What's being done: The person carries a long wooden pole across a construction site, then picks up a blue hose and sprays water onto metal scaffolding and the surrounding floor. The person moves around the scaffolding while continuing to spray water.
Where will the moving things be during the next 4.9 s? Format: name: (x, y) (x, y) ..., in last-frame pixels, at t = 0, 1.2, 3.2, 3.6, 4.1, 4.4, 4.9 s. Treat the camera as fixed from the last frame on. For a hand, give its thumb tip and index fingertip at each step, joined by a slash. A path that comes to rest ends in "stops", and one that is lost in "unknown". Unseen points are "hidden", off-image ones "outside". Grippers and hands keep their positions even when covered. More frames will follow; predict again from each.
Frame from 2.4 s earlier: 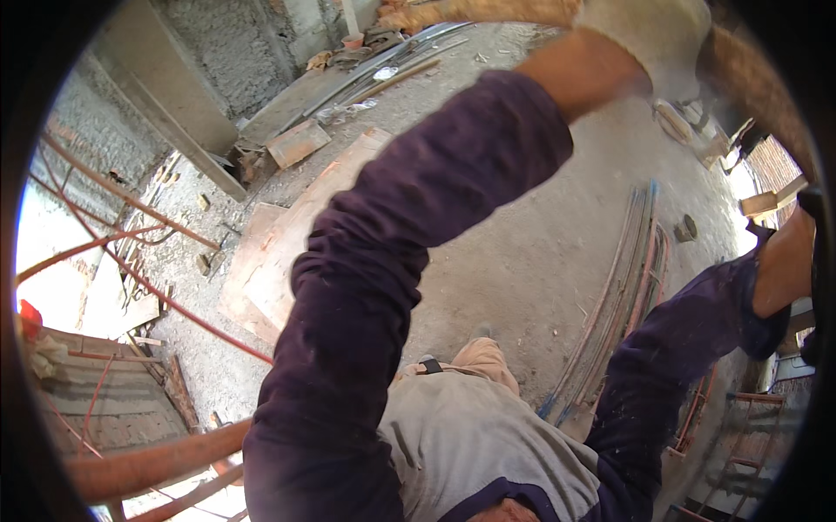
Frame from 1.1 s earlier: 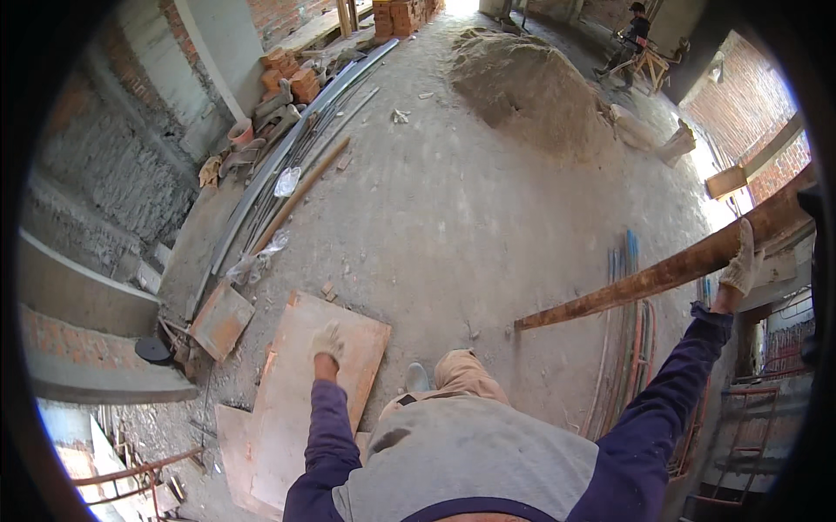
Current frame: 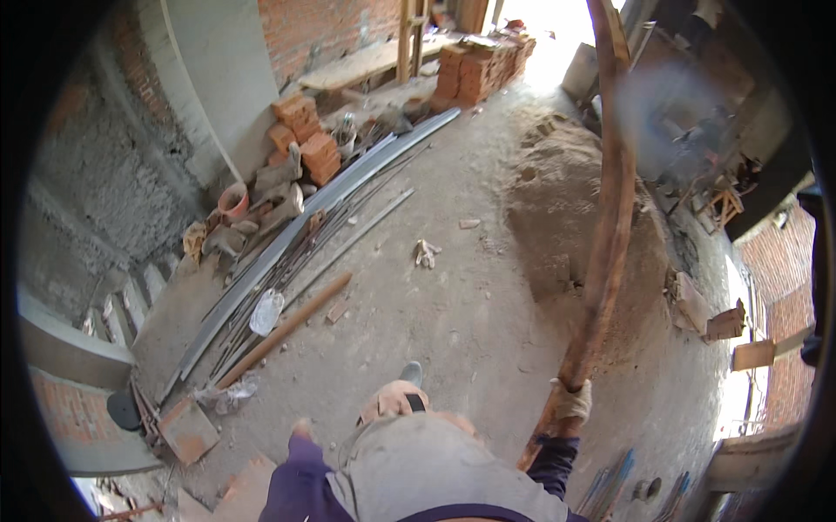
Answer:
long wooden pole: (606, 268) (538, 118) (569, 60) (571, 53) (574, 50) stops
left hand: (311, 415)/(314, 422) (411, 139)/(407, 148) (514, 50)/(514, 51) (540, 41)/(537, 43) (544, 41)/(542, 43) (542, 38)/(542, 39) (554, 34)/(552, 35)
right hand: (560, 382)/(576, 380) (531, 147)/(538, 155) (558, 66)/(561, 69) (559, 59)/(563, 62) (564, 54)/(568, 58) (567, 51)/(570, 55) (568, 48)/(570, 51)

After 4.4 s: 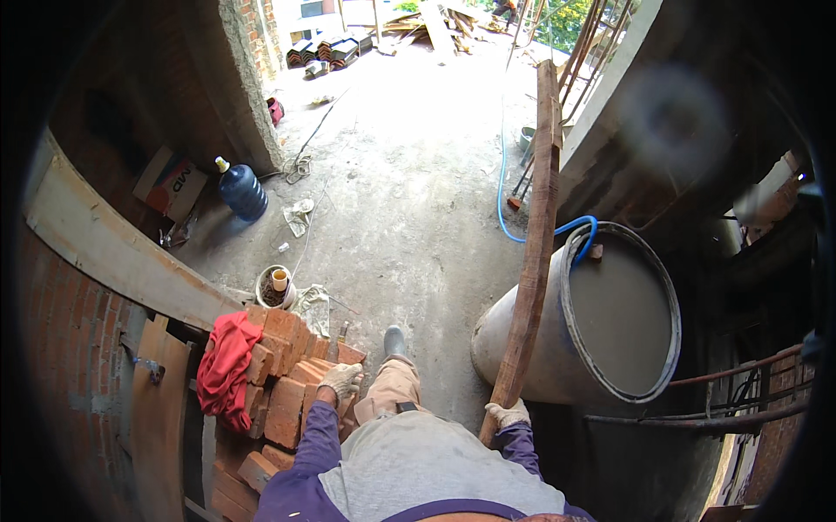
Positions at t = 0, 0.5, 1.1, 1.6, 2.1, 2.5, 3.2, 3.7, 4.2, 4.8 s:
long wooden pole: (533, 287) (522, 184) (527, 107) (530, 54) (543, 45) (556, 38) (555, 22) (566, 25) (559, 7) outside
left hand: (359, 365)/(360, 374) (412, 178)/(407, 186) (457, 124)/(447, 132) (498, 91)/(497, 103) (519, 72)/(524, 78) (527, 63)/(531, 68) (521, 39)/(529, 46) (530, 26)/(536, 34) (536, 7)/(546, 13) outside
right hand: (489, 408)/(506, 400) (490, 283)/(502, 282) (507, 153)/(518, 160) (505, 82)/(518, 88) (519, 59)/(531, 67) (528, 50)/(539, 57) (522, 25)/(532, 33) (504, 55)/(509, 60) (519, 37)/(526, 40) (547, 1)/outside

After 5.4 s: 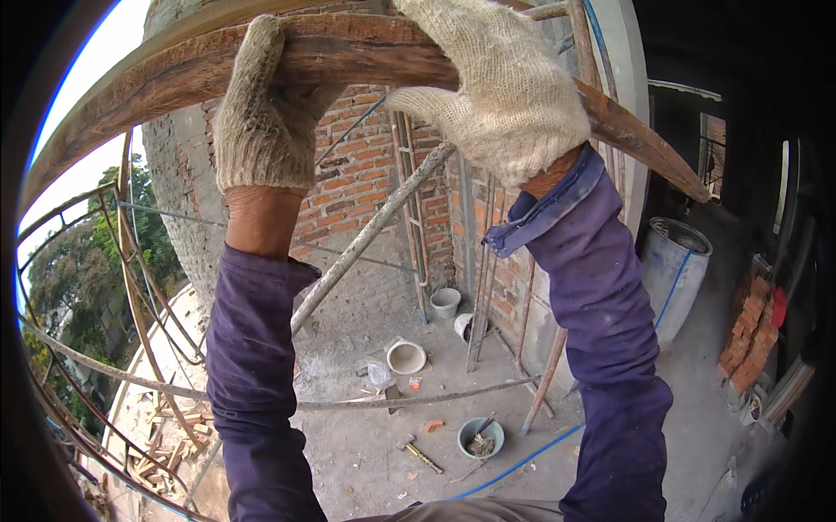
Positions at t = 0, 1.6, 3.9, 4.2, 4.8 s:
long wooden pole: (366, 50) hidden (268, 30) (268, 30) hidden
right hand: (424, 98)/(432, 3) (575, 238)/(602, 217) (576, 234)/(601, 213) (578, 233)/(602, 212) (596, 407)/(601, 400)

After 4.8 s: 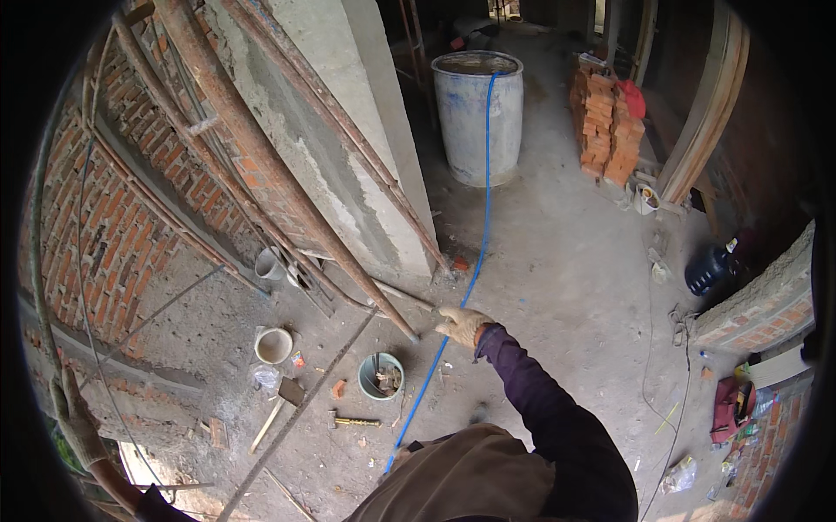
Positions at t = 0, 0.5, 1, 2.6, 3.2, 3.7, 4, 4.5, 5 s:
blue hose: (475, 274) (475, 274) (475, 274) (475, 274) (490, 76) (479, 62) (489, 94) (532, 142) (531, 219)
small red brick piece: hidden hidden (494, 72) (494, 72) (494, 72) (469, 53) (490, 110) (597, 172) (598, 257)
left hand: (70, 392)/(59, 363) (396, 261)/(376, 253) (537, 192)/(522, 193) (547, 99)/(543, 103) (494, 77)/(493, 80) (488, 55)/(486, 59) (518, 85)/(518, 91) (630, 188)/(637, 193) (569, 216)/(567, 242)
right hand: (444, 335)/(449, 317) (613, 404)/(611, 409) (604, 305)/(604, 316) (583, 88)/(580, 91) (523, 70)/(518, 80) (468, 41)/(463, 50) (439, 72)/(440, 82) (419, 104)/(424, 113) (469, 183)/(473, 196)

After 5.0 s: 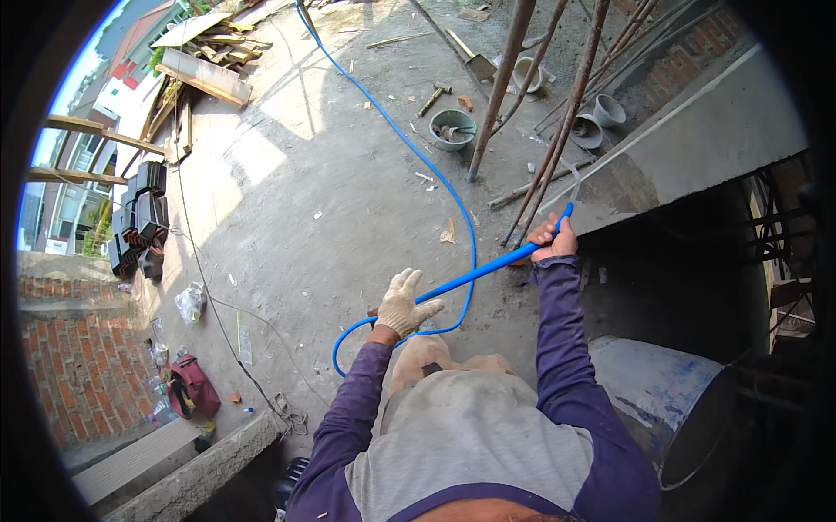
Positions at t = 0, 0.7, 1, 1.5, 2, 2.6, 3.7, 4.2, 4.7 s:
blue hose: (477, 273) (489, 252) (433, 164) (386, 99) (368, 44) (365, 6) outside outside outside
small red brick piece: (375, 315) (464, 206) (410, 199) (352, 131) (315, 90) (334, 33) (288, 17) hidden hidden
left hand: (437, 306)/(414, 278) (489, 250)/(464, 261) (446, 173)/(430, 199) (388, 98)/(378, 120) (347, 41)/(339, 60) (352, 5)/(345, 19) outside/(310, 2) outside outside
right hand: (561, 221)/(544, 216) (494, 205)/(481, 211) (430, 122)/(417, 129) (391, 58)/(381, 64) (399, 21)/(391, 24) outside outside outside outside

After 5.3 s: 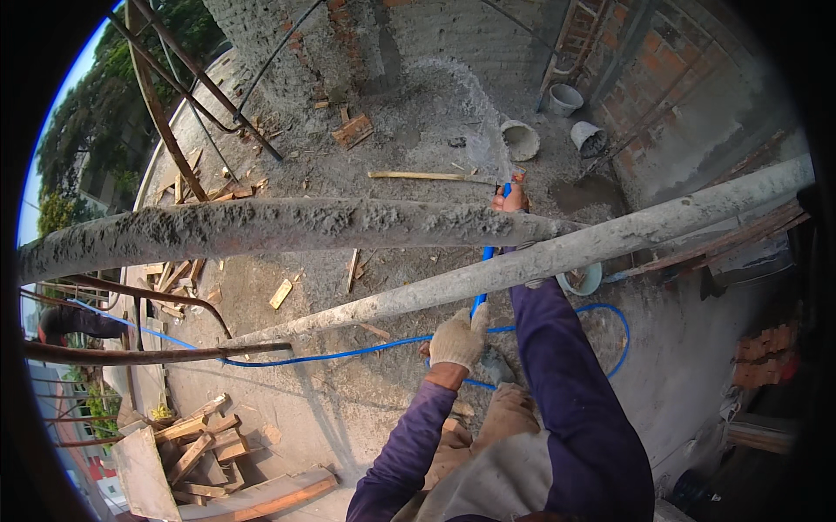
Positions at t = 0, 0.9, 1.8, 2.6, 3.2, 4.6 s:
blue hose: (485, 268) (555, 302) (499, 320) (368, 420) (338, 498) outside
small red brick piece: (426, 350) (514, 322) (433, 394) (424, 474) (391, 511) hidden
left hand: (489, 307)/(474, 327) (568, 341)/(550, 341) (504, 374)/(496, 390) (393, 470)/(417, 466) (359, 511)/(381, 505) outside
right hand: (504, 184)/(496, 193) (555, 235)/(547, 243) (475, 240)/(472, 257) (305, 389)/(318, 395) (295, 500)/(306, 499) outside

